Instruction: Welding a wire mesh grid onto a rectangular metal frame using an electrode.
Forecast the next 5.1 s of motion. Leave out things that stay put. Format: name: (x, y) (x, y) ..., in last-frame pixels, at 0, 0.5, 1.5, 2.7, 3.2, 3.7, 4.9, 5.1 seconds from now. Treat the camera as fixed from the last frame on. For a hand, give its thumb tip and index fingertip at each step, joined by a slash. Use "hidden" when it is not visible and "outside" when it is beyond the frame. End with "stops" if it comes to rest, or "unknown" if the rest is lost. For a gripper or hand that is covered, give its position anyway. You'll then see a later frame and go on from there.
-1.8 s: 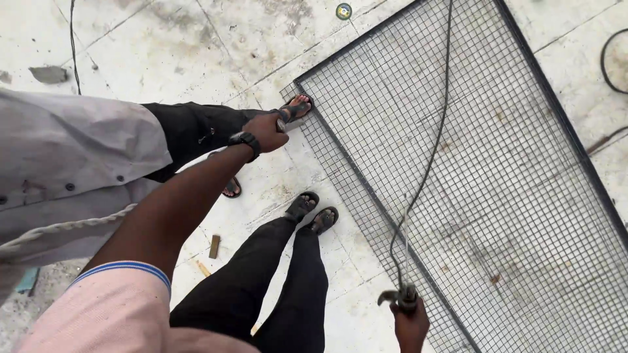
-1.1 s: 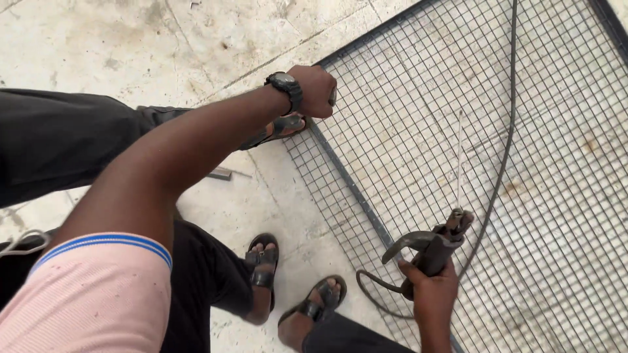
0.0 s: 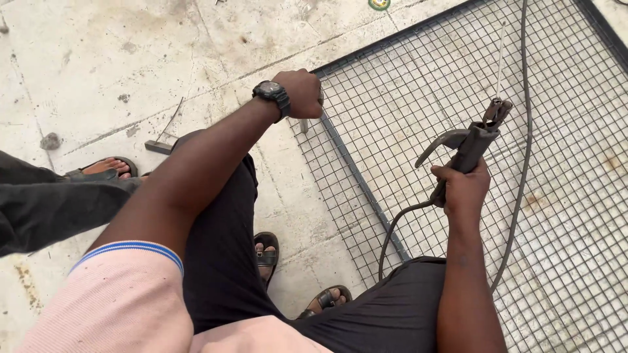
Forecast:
welding electrode holder with rod and cable: (471, 150) (471, 141) (495, 87) (477, 135) (482, 128) (492, 148) (441, 236) (435, 249)
metal chisel-like hand tool: (305, 119) (263, 124) (315, 84) (324, 85) (318, 100) (317, 114) (306, 114) (307, 116)
left hand: (313, 106)/(306, 104) (277, 97)/(269, 102) (336, 69)/(329, 67) (315, 84)/(310, 72) (311, 99)/(303, 89) (308, 116)/(298, 110) (319, 107)/(311, 102) (319, 104)/(310, 103)
right hand: (434, 168)/(453, 158) (426, 159)/(447, 151) (435, 110)/(463, 98) (434, 145)/(454, 138) (432, 138)/(455, 132) (440, 158)/(464, 153) (417, 234)/(429, 229) (414, 245)/(423, 240)

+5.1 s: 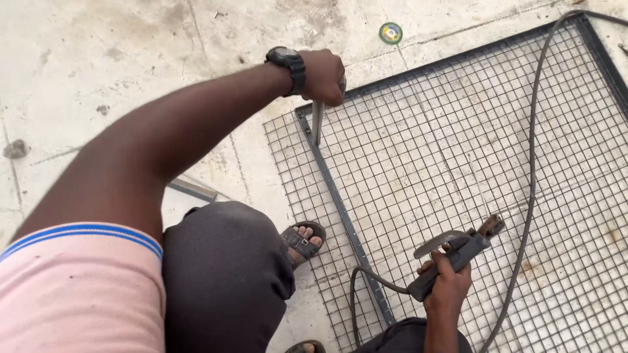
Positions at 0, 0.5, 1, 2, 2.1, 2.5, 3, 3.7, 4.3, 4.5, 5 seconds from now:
welding electrode holder with rod and cable: (459, 256) (438, 170) (394, 173) (397, 164) (397, 164) (394, 167) (377, 174) (361, 173) stops
metal chisel-like hand tool: (318, 116) (326, 117) (309, 111) (326, 99) (328, 101) (340, 96) (333, 161) (340, 160) stops
left hand: (331, 102)/(321, 101) (321, 128)/(316, 121) (314, 92)/(303, 98) (331, 81)/(322, 77) (334, 82)/(323, 79) (336, 104)/(327, 105) (329, 165)/(321, 152) (336, 168)/(326, 155) (336, 169)/(325, 155) (336, 169)/(326, 155) (335, 174)/(323, 159)
right hand: (435, 251)/(446, 245) (418, 179)/(450, 159) (386, 172)/(407, 155) (391, 166)/(414, 148) (390, 166)/(413, 147) (388, 169)/(410, 152) (359, 181)/(392, 164) (333, 187)/(378, 160) stops

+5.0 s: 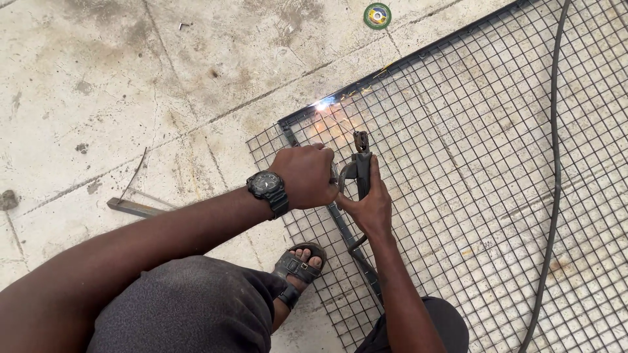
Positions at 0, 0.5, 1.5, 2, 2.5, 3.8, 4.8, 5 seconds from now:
welding electrode holder with rod and cable: (361, 174) (365, 171) (376, 171) (395, 178) (418, 177) (426, 286) (373, 274) (361, 270)
metal chisel-like hand tool: (334, 175) (335, 174) (328, 164) (339, 162) (326, 102) (378, 180) (389, 197) (391, 199)
left hand: (331, 187)/(315, 172) (330, 185)/(316, 175) (347, 209)/(341, 193) (330, 169)/(321, 164) (317, 111)/(304, 112) (362, 183)/(352, 177) (368, 203)/(359, 193) (370, 203)/(363, 195)
right hand: (332, 196)/(376, 157) (333, 192)/(380, 154) (363, 201)/(382, 153) (371, 200)/(408, 163) (392, 190)/(435, 157) (391, 293)/(444, 266) (343, 292)/(388, 256) (333, 301)/(372, 256)

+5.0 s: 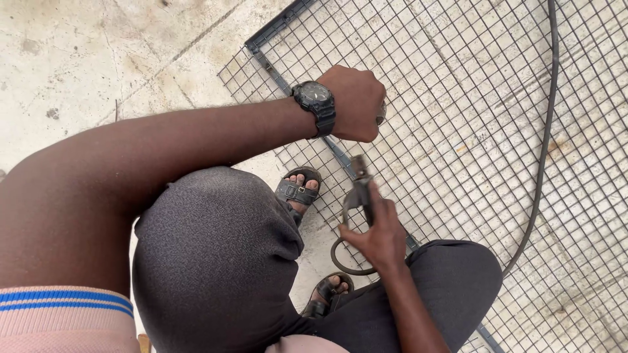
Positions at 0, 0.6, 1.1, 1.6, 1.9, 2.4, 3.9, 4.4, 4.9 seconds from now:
welding electrode holder with rod and cable: (363, 196) (370, 199) (368, 198) (369, 198) (369, 196) (368, 196) (372, 203) (363, 211) (365, 204)
metal chisel-like hand tool: (382, 112) (382, 102) (381, 101) (382, 101) (383, 101) (381, 100) (378, 97) (289, 79) (316, 114)
left hand: (361, 119)/(352, 114) (364, 112)/(356, 105) (362, 111)/(352, 105) (365, 110)/(355, 104) (363, 112)/(353, 104) (364, 112)/(353, 104) (356, 104)/(348, 100) (295, 62)/(288, 48) (301, 119)/(293, 115)

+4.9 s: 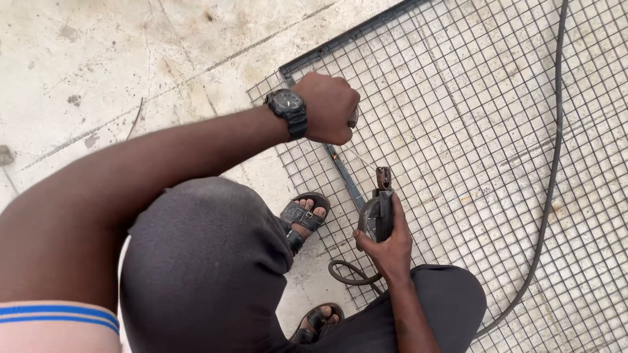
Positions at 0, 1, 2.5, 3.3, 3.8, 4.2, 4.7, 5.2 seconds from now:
welding electrode holder with rod and cable: (381, 213) (367, 200) (365, 196) (368, 203) (367, 205) (368, 203) (372, 207) (367, 172)
metal chisel-like hand tool: (353, 117) (368, 111) (373, 103) (368, 92) (303, 51) (322, 68) (321, 82) (326, 65)
left hand: (339, 119)/(331, 115) (350, 116)/(340, 113) (356, 111)/(346, 109) (351, 97)/(341, 90) (313, 38)/(310, 31) (321, 69)/(317, 67) (325, 70)/(318, 64) (320, 72)/(309, 68)
right hand: (354, 233)/(395, 194) (344, 220)/(380, 182) (340, 218)/(378, 179) (343, 224)/(381, 185) (341, 231)/(380, 189) (342, 227)/(381, 187) (345, 225)/(385, 187) (341, 199)/(378, 155)

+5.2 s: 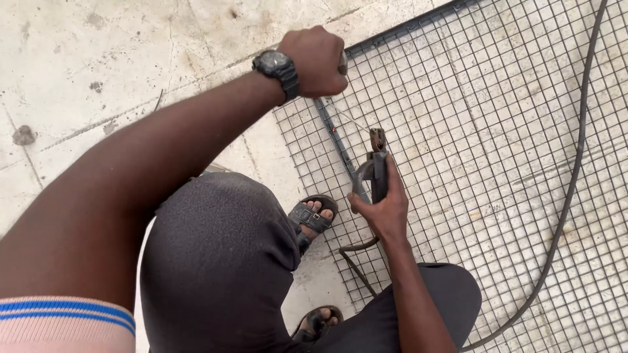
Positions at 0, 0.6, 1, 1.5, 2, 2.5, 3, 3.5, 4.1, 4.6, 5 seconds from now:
welding electrode holder with rod and cable: (377, 175) (355, 169) (356, 169) (352, 172) (350, 173) (352, 173) (352, 175) (354, 173) (354, 171) (348, 174) (348, 180)
metal chisel-like hand tool: (342, 66) (357, 83) (355, 81) (359, 78) (361, 77) (361, 75) (363, 75) (366, 76) (369, 76) (363, 68) (360, 63)
left hand: (336, 72)/(326, 68) (341, 94)/(331, 93) (343, 91)/(333, 89) (345, 90)/(333, 86) (345, 85)/(334, 85) (349, 85)/(339, 80) (349, 82)/(338, 78) (355, 86)/(343, 83) (354, 86)/(346, 84) (350, 79)/(341, 69) (348, 74)/(341, 65)
right hand: (349, 200)/(389, 159) (334, 193)/(368, 149) (336, 194)/(368, 149) (333, 197)/(364, 153) (333, 200)/(361, 155) (334, 200)/(362, 155) (334, 203)/(363, 158) (335, 201)/(365, 157) (334, 198)/(364, 155) (331, 208)/(358, 160) (336, 217)/(358, 164)

